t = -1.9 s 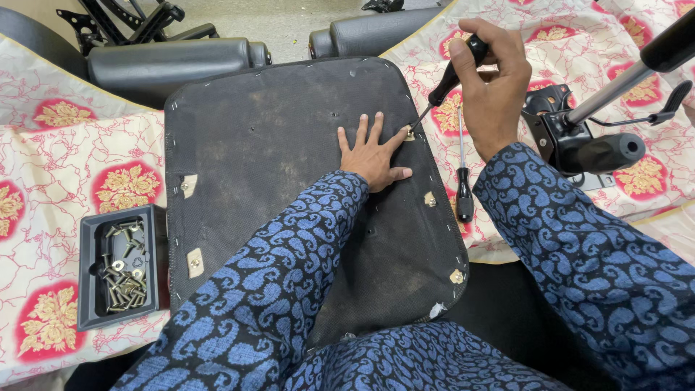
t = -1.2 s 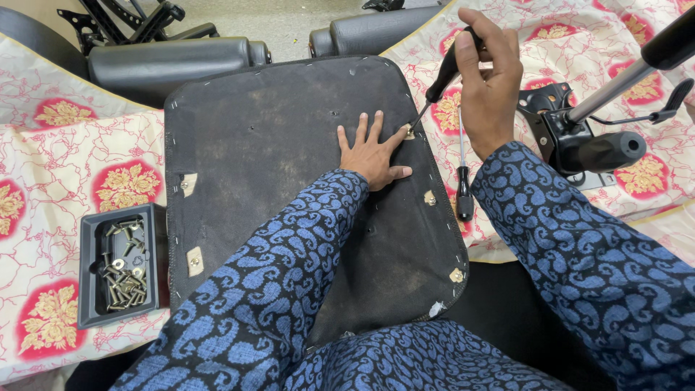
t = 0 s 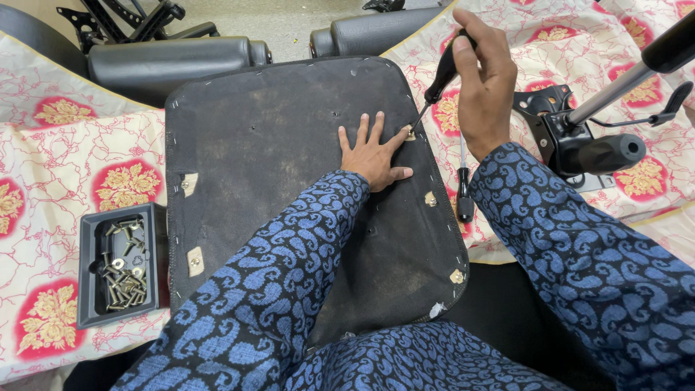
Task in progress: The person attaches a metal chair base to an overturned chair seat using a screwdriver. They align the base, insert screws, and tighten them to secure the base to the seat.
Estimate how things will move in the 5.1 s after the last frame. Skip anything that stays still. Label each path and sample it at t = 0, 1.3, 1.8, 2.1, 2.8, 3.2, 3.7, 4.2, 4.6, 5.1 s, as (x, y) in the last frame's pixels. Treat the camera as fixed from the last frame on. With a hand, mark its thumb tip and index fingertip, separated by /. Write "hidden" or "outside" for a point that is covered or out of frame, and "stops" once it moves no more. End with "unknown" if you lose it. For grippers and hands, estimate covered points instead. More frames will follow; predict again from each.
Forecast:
left hand: (413, 175)/(407, 128) (381, 197)/(372, 151) (367, 204)/(410, 144) (371, 196)/(411, 144) (346, 220)/(357, 141) stops
right hand: (457, 36)/(453, 11) (455, 63)/(451, 33) (435, 62)/(440, 38) (458, 65)/(466, 24) (464, 60)/(466, 32) (477, 60)/(486, 9) (460, 56)/(464, 25) (460, 53)/(457, 23) (449, 59)/(458, 36) (460, 57)/(470, 34)

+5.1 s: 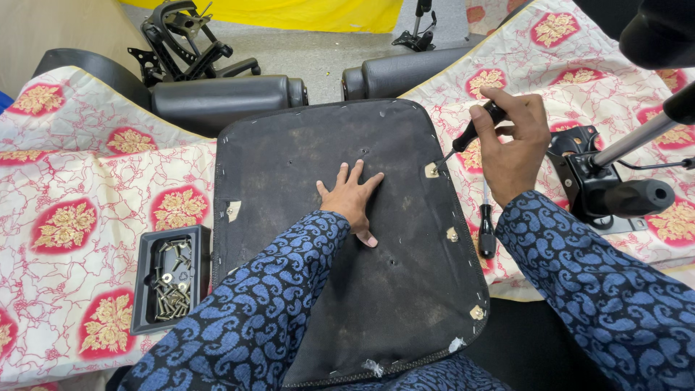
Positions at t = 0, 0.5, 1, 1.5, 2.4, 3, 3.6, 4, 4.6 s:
short black-handled screwdriver: (467, 135) (459, 134) (452, 135) (454, 134) (454, 135) (451, 134) (450, 132) (460, 133) (455, 132)
left hand: (371, 249)/(381, 175) (399, 241)/(392, 183) (403, 245)/(425, 180) stops
right hand: (475, 110)/(483, 91) (466, 114)/(471, 87) (464, 110)/(471, 77) (466, 109)/(466, 84) (460, 110)/(464, 87) (457, 110)/(463, 83) (455, 113)/(463, 79) (475, 110)/(486, 74) (463, 109)/(472, 74)

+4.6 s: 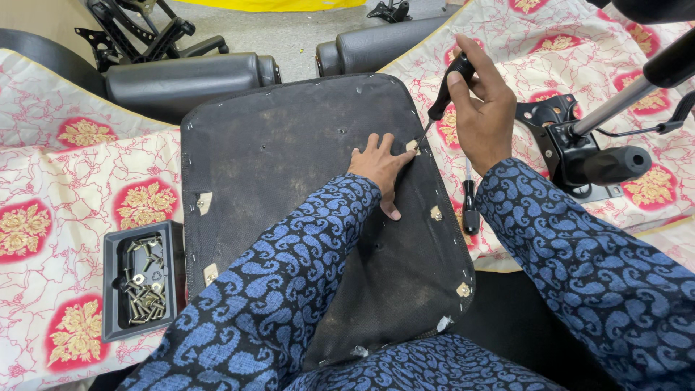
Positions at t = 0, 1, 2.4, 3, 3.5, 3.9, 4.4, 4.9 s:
short black-handled screwdriver: (442, 101) (444, 102) (447, 106) (457, 110) (518, 131) (512, 166) (506, 170) (515, 180)
left hand: (393, 222)/(412, 154) (394, 221)/(412, 153) (395, 222)/(413, 154) (397, 220)/(409, 147) (399, 217)/(403, 146) (400, 217)/(403, 148) (400, 218)/(401, 150) (386, 216)/(376, 174)
right hand: (449, 75)/(459, 35) (447, 81)/(462, 45) (461, 88)/(473, 44) (461, 87)/(481, 64) (551, 134)/(562, 146) (511, 181)/(530, 181) (504, 178)/(514, 183) (461, 192)/(469, 195)

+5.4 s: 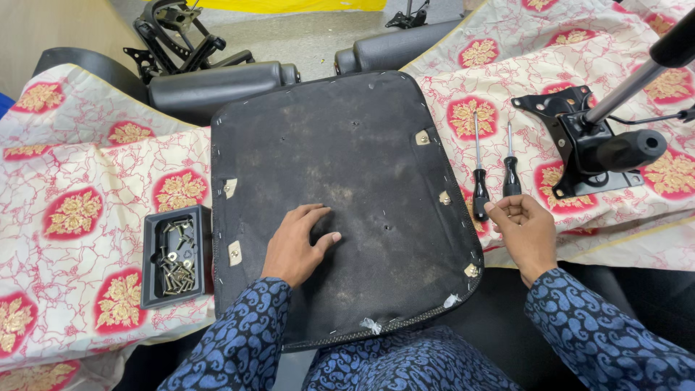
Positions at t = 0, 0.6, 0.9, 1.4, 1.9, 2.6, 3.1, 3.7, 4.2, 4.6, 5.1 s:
chair base with metal mounting plate and gas cylinder: (590, 121) (590, 121) (590, 121) (586, 120) (588, 122) (601, 128) (624, 119) (624, 123) (627, 122) (637, 111) (511, 96)
left hand: (338, 235)/(326, 209) (329, 251)/(318, 228) (329, 250)/(319, 225) (326, 245)/(316, 228) (387, 212)/(380, 197) (596, 131)/(580, 110) (672, 108)/(642, 67) (694, 81)/(652, 62) outside outside (569, 6)/outside
right hand: (487, 208)/(496, 209) (500, 202)/(508, 198) (598, 139)/(630, 124) (589, 102)/(628, 95) (591, 112)/(634, 87) (609, 152)/(665, 151) (612, 150)/(666, 149) (616, 153)/(660, 153) (620, 155)/(662, 152) (634, 143)/(680, 139) (522, 122)/(562, 106)

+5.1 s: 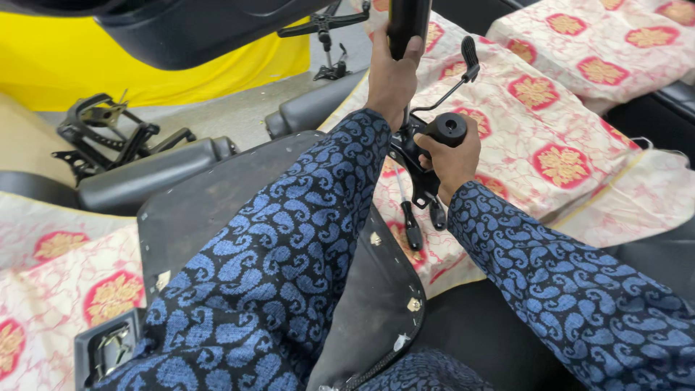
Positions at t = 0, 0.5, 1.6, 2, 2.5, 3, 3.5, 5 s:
chair base with metal mounting plate and gas cylinder: (403, 119) (305, 152) (269, 177) (261, 186) (254, 191) (242, 197) (228, 201) (213, 208)
left hand: (418, 39)/(400, 19) (290, 77)/(267, 59) (251, 105)/(230, 84) (240, 115)/(222, 91) (232, 118)/(209, 95) (209, 126)/(198, 102) (192, 134)/(187, 122) (176, 239)/(187, 245)
right hand: (417, 139)/(446, 117) (322, 164)/(343, 138) (281, 194)/(312, 167) (269, 208)/(301, 183) (258, 217)/(292, 191) (240, 236)/(272, 207) (234, 260)/(254, 217) (290, 277)/(283, 245)

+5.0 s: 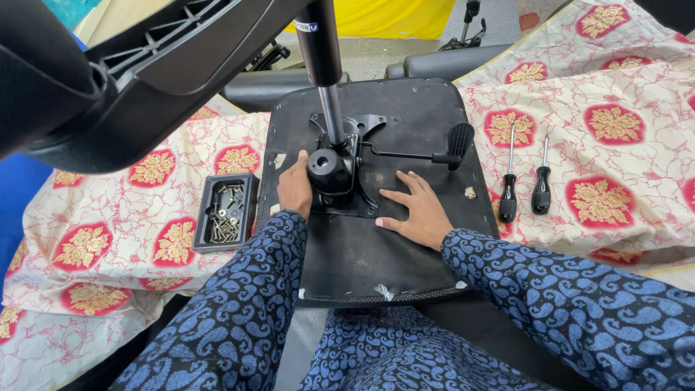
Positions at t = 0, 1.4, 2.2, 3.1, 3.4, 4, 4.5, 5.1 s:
chair base with metal mounting plate and gas cylinder: (337, 139) (354, 140) (355, 137) (351, 139) (356, 139) (355, 142) stops
left hand: (302, 152)/(304, 162) (333, 159)/(329, 161) (357, 69)/(335, 65) (348, 114)/(321, 112) (350, 139)/(360, 146) (333, 168)/(327, 164) (334, 222)/(323, 200) (336, 224)/(322, 202)
right hand: (379, 225)/(383, 195) (396, 223)/(402, 200) (406, 221)/(410, 208) (399, 219)/(404, 197) (401, 219)/(407, 200) (402, 219)/(407, 199) (404, 217)/(408, 199) (406, 219)/(412, 202)

